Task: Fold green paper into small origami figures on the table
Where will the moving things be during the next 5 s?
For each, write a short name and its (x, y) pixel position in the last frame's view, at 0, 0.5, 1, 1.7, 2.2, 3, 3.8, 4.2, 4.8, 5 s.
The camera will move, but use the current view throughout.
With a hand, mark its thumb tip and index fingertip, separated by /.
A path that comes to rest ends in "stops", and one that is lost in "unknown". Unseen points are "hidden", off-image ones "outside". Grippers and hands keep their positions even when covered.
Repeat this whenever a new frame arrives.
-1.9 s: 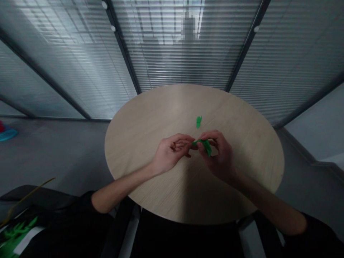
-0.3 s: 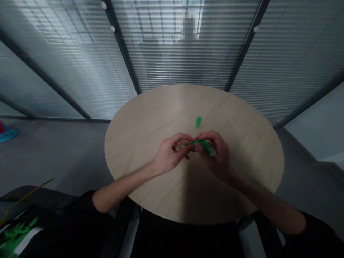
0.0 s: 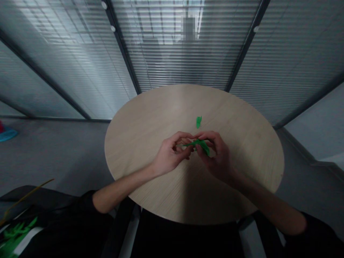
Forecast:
partly folded green origami paper: (199, 143) (196, 142) (196, 143) (195, 144) (194, 144) (192, 143) (195, 142) (194, 141) (194, 144) (195, 144)
left hand: (195, 148)/(194, 140) (191, 145)/(191, 138) (191, 145)/(192, 140) (192, 149)/(194, 147) (192, 148)/(194, 145) (189, 145)/(191, 140) (192, 149)/(191, 145) (190, 147)/(190, 145) (192, 149)/(190, 147) (192, 150)/(191, 148)
right hand: (197, 147)/(199, 141) (196, 145)/(198, 141) (196, 148)/(195, 141) (195, 147)/(194, 144) (197, 148)/(194, 145) (196, 151)/(194, 145) stops

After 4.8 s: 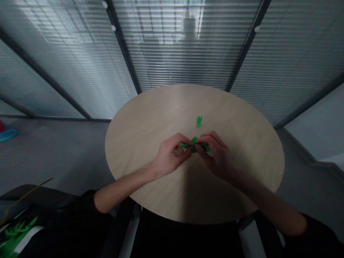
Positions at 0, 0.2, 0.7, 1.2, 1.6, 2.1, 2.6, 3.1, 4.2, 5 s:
left hand: (193, 149)/(191, 147) (192, 149)/(191, 147) (193, 149)/(190, 147) (191, 147)/(190, 143) (190, 145)/(190, 140) (191, 146)/(191, 142) (194, 149)/(195, 141) (193, 148)/(194, 142) (194, 151)/(195, 143) (192, 146)/(192, 141)
right hand: (198, 146)/(196, 146) (197, 146)/(197, 146) (198, 147)/(198, 147) (197, 147)/(197, 145) (198, 148)/(198, 142) (200, 145)/(199, 143) (198, 146)/(197, 144) (198, 144)/(200, 144) (199, 145)/(200, 138) (198, 145)/(199, 144)

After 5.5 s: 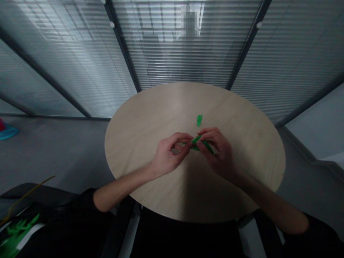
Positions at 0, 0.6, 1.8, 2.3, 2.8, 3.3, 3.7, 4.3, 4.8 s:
left hand: (191, 146)/(193, 140) (188, 142)/(190, 137) (190, 144)/(190, 142) (192, 146)/(191, 143) (194, 148)/(187, 148) (194, 145)/(186, 141) (193, 147)/(190, 141) (194, 145)/(193, 139) (193, 148)/(193, 137)

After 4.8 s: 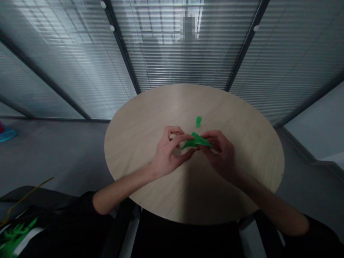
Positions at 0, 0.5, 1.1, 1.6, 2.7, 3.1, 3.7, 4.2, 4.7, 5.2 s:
partly folded green origami paper: (197, 141) (190, 145) (187, 146) (185, 147) (181, 146) stops
left hand: (193, 150)/(193, 139) (192, 152)/(193, 147) (194, 151)/(194, 145) (193, 150)/(191, 146) (192, 148)/(187, 147) stops
right hand: (198, 145)/(202, 139) (197, 149)/(199, 149) (199, 145)/(199, 148) (199, 146)/(198, 149) (196, 148)/(199, 148) (196, 149)/(198, 147) (196, 149)/(199, 149) (196, 148)/(197, 147) (196, 147)/(198, 148) (195, 147)/(197, 150)

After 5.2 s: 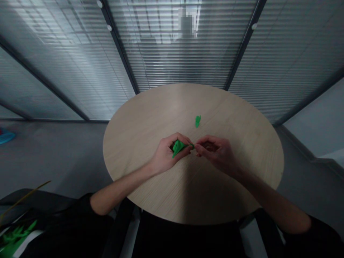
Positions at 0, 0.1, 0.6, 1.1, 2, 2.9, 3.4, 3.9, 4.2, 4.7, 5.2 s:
partly folded green origami paper: (180, 147) (180, 147) (181, 147) (181, 147) (182, 146) (184, 146) (186, 148) (186, 147) (188, 147) (188, 148) (192, 142)
left hand: (193, 149)/(187, 148) (193, 148)/(187, 148) (192, 148)/(186, 146) (192, 148)/(186, 147) (191, 151)/(189, 146) (189, 152)/(193, 142) (189, 154)/(195, 142) (191, 153)/(195, 143) (190, 152)/(195, 142) (190, 153)/(196, 142) (194, 155)/(190, 142)

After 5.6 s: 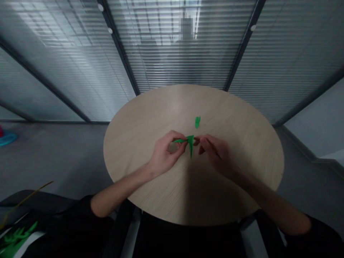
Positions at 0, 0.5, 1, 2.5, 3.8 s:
left hand: (185, 143)/(186, 141) (189, 149)/(188, 150) (192, 152)/(193, 149) (192, 151)/(192, 150) (190, 150)/(189, 147)
right hand: (201, 141)/(192, 141) (194, 148)/(193, 142) (196, 147)/(197, 143) (196, 150)/(196, 148) (196, 149)/(196, 150)

